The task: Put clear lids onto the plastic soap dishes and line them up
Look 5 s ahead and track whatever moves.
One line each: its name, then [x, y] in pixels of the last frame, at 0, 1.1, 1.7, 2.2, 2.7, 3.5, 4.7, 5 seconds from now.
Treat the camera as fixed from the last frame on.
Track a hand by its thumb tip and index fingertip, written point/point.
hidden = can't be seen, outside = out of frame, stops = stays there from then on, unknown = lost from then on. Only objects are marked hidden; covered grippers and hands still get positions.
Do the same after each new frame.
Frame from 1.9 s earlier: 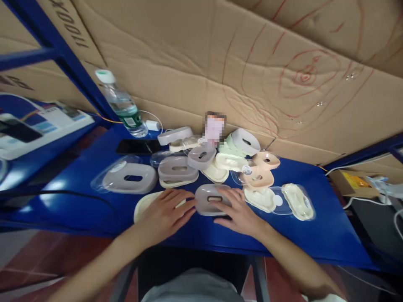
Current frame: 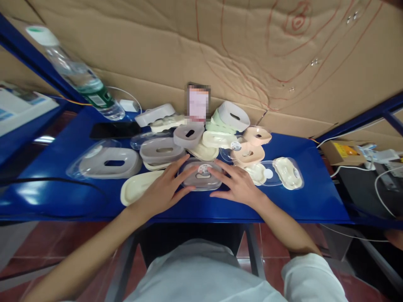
gray soap dish: [201, 177] [201, 176] [202, 177] [253, 149] [289, 144] [288, 147] stops
clear plastic lid: [202, 172] [202, 173] [203, 174] [256, 146] [291, 142] [290, 145] stops
left hand: [191, 185]/[199, 166] [195, 188]/[201, 166] [194, 190]/[202, 171] [185, 200]/[187, 185] [177, 195]/[184, 187] [179, 195]/[185, 190] [239, 198]/[246, 180] [239, 200]/[240, 188]
right hand: [211, 194]/[208, 168] [213, 189]/[204, 169] [212, 191]/[204, 170] [260, 172]/[273, 143] [288, 151]/[297, 139] [240, 163]/[241, 148] [256, 144]/[244, 139] [264, 139]/[252, 138]

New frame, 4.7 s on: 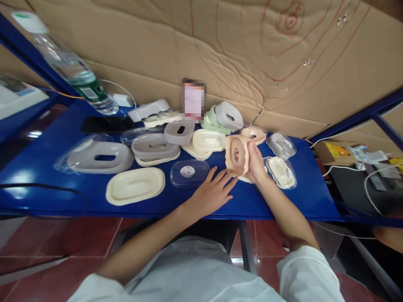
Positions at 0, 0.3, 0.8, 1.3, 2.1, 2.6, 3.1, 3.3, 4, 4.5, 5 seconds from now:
peach soap dish: [237, 154] [242, 152] [244, 147] [220, 192] [203, 203] [188, 204] [199, 198] [200, 198] [199, 201] [200, 201] [319, 179]
clear plastic lid: [190, 173] [190, 173] [190, 173] [190, 173] [190, 173] [222, 178] [201, 190] [201, 191] [200, 194] [201, 195] [322, 176]
cream oval tray: [246, 177] [246, 177] [228, 191] [201, 199] hidden hidden hidden hidden hidden hidden hidden
left hand: [232, 194]/[239, 177] [231, 197]/[233, 185] [217, 209]/[223, 203] [197, 212]/[199, 198] [189, 219]/[191, 213] [173, 222]/[174, 215] [185, 211]/[186, 187] [185, 212]/[186, 189] [189, 213]/[186, 190] [190, 215]/[187, 189] [187, 210]/[192, 194]
right hand: [249, 141]/[238, 136] [257, 136]/[246, 135] [256, 137]/[245, 136] [205, 211]/[206, 192] [220, 198]/[210, 184] [226, 197]/[228, 185] [212, 210]/[205, 199] [210, 214]/[204, 200] [209, 214]/[204, 204] [206, 218]/[206, 198] [311, 179]/[332, 179]

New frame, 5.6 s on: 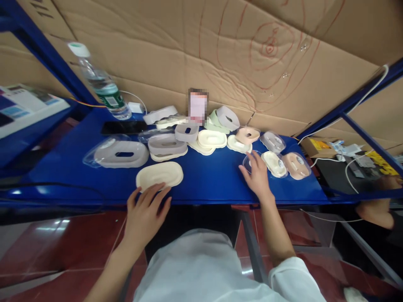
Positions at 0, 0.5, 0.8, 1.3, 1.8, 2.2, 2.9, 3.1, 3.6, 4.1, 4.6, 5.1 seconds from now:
cream oval tray: [159, 176] [198, 182] [198, 180] [198, 177] [187, 187] hidden hidden hidden hidden hidden hidden hidden
peach soap dish: [247, 135] [246, 134] [247, 133] [248, 135] [201, 170] [200, 177] [199, 175] [199, 175] [201, 179] [200, 182] stops
clear plastic lid: [251, 161] [251, 161] [251, 161] [251, 161] [251, 161] [251, 161] [251, 161] [252, 162] [226, 168] [201, 178] stops
left hand: [168, 198]/[171, 189] [193, 197]/[199, 189] [192, 192]/[197, 186] [192, 190]/[197, 177] [192, 190]/[188, 166] [196, 192]/[195, 176] [192, 189]/[193, 176] [193, 189]/[194, 177] [194, 194]/[191, 170] [194, 195]/[192, 171] [194, 195]/[193, 172] [197, 197]/[193, 173]
right hand: [241, 167]/[246, 154] [239, 146]/[239, 132] [243, 140]/[247, 123] [248, 141]/[248, 137] [190, 190]/[186, 178] [212, 187]/[206, 175] [231, 168]/[228, 157] [242, 166]/[244, 156] [246, 167]/[241, 163] [213, 181]/[214, 165] [214, 183]/[213, 170] [204, 197]/[204, 176]

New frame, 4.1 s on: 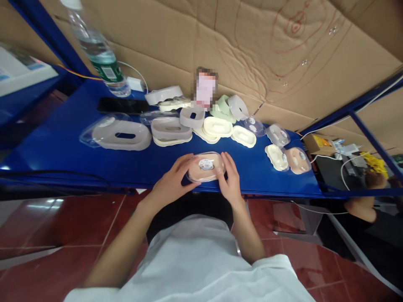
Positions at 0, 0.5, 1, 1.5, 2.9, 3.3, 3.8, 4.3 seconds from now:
peach soap dish: [205, 169] [207, 168] [207, 170] [320, 179] [300, 181] stops
clear plastic lid: [207, 164] [208, 164] [208, 166] [322, 177] [303, 180] stops
gray soap dish: [238, 107] [238, 107] [238, 107] [238, 107] [238, 107] [238, 107] [237, 123] [208, 161]
left hand: [198, 181]/[198, 157] [199, 181]/[198, 158] [202, 183]/[198, 159] [199, 178]/[201, 162] [197, 174]/[199, 166] [197, 173]/[199, 167] [197, 174]/[199, 159] [197, 177]/[202, 168]
right hand: [219, 168]/[220, 153] [221, 170]/[219, 157] [208, 184]/[210, 163] [305, 179]/[329, 182] [251, 140]/[254, 132] [244, 138]/[244, 128] [232, 139]/[229, 130] [226, 157]/[225, 145]

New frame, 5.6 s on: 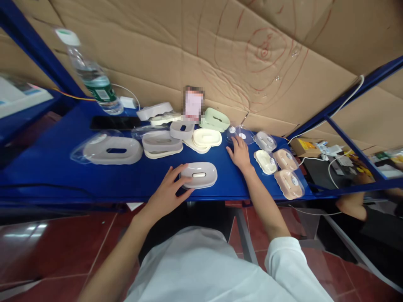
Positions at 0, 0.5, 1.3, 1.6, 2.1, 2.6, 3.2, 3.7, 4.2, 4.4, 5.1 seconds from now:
gray soap dish: [198, 174] [198, 179] [198, 182] [198, 181] [200, 181] [241, 151] stops
clear plastic lid: [236, 134] [228, 166] [200, 178] [199, 177] [201, 178] [242, 149] stops
gray soap dish: [182, 129] [182, 129] [182, 129] [182, 129] [182, 129] [182, 129] [183, 131] [224, 179] [235, 177] [237, 173] [198, 179]
cream oval tray: [207, 138] [207, 138] [207, 138] [207, 138] [207, 138] [207, 138] [207, 138] [207, 138] [210, 144] [209, 158] hidden
left hand: [192, 188]/[193, 182] [192, 191]/[187, 166] [193, 193]/[190, 167] [193, 193]/[192, 168] [192, 193]/[190, 167] [190, 187]/[192, 170] [187, 184]/[190, 170] [203, 166]/[211, 155] [200, 153]/[207, 151] [198, 172]/[206, 168] [187, 197]/[191, 182]
right hand: [228, 146]/[232, 137] [232, 177]/[233, 166] [207, 195]/[200, 182] [207, 194]/[198, 182] [209, 194]/[202, 180] [219, 164]/[216, 151] [185, 147]/[185, 136] [214, 195]/[214, 182] [235, 189]/[232, 181] [237, 186]/[234, 180] [199, 195]/[195, 189]

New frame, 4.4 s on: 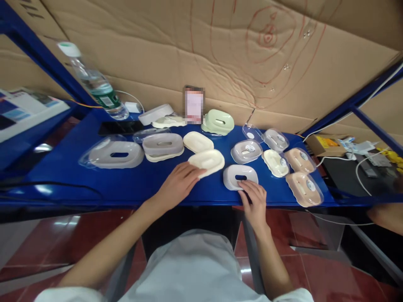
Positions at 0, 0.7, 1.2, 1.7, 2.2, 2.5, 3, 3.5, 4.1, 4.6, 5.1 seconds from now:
gray soap dish: [241, 177] [197, 184] [196, 184] [194, 184] [192, 183] [191, 183] [192, 184] [193, 183] [191, 183] [191, 182] [200, 177]
clear plastic lid: hidden hidden hidden hidden [172, 119] [173, 116] [204, 164] [195, 180] [193, 179] [193, 180] [202, 174]
left hand: [197, 177]/[206, 172] [186, 203]/[190, 187] [184, 199]/[188, 186] [183, 200]/[186, 187] [179, 199]/[182, 186] [178, 199]/[182, 186] [179, 199]/[179, 180] [185, 198]/[184, 170] [184, 197]/[180, 172] [184, 197]/[181, 172] [180, 191]/[178, 168]
right hand: [240, 192]/[237, 185] [199, 201]/[194, 194] [200, 199]/[197, 187] [202, 183]/[196, 171] [163, 121]/[176, 107] [171, 116]/[178, 114] [216, 173]/[212, 162] [200, 197]/[196, 187] [199, 197]/[189, 189] [200, 197]/[189, 187] [209, 191]/[200, 180]

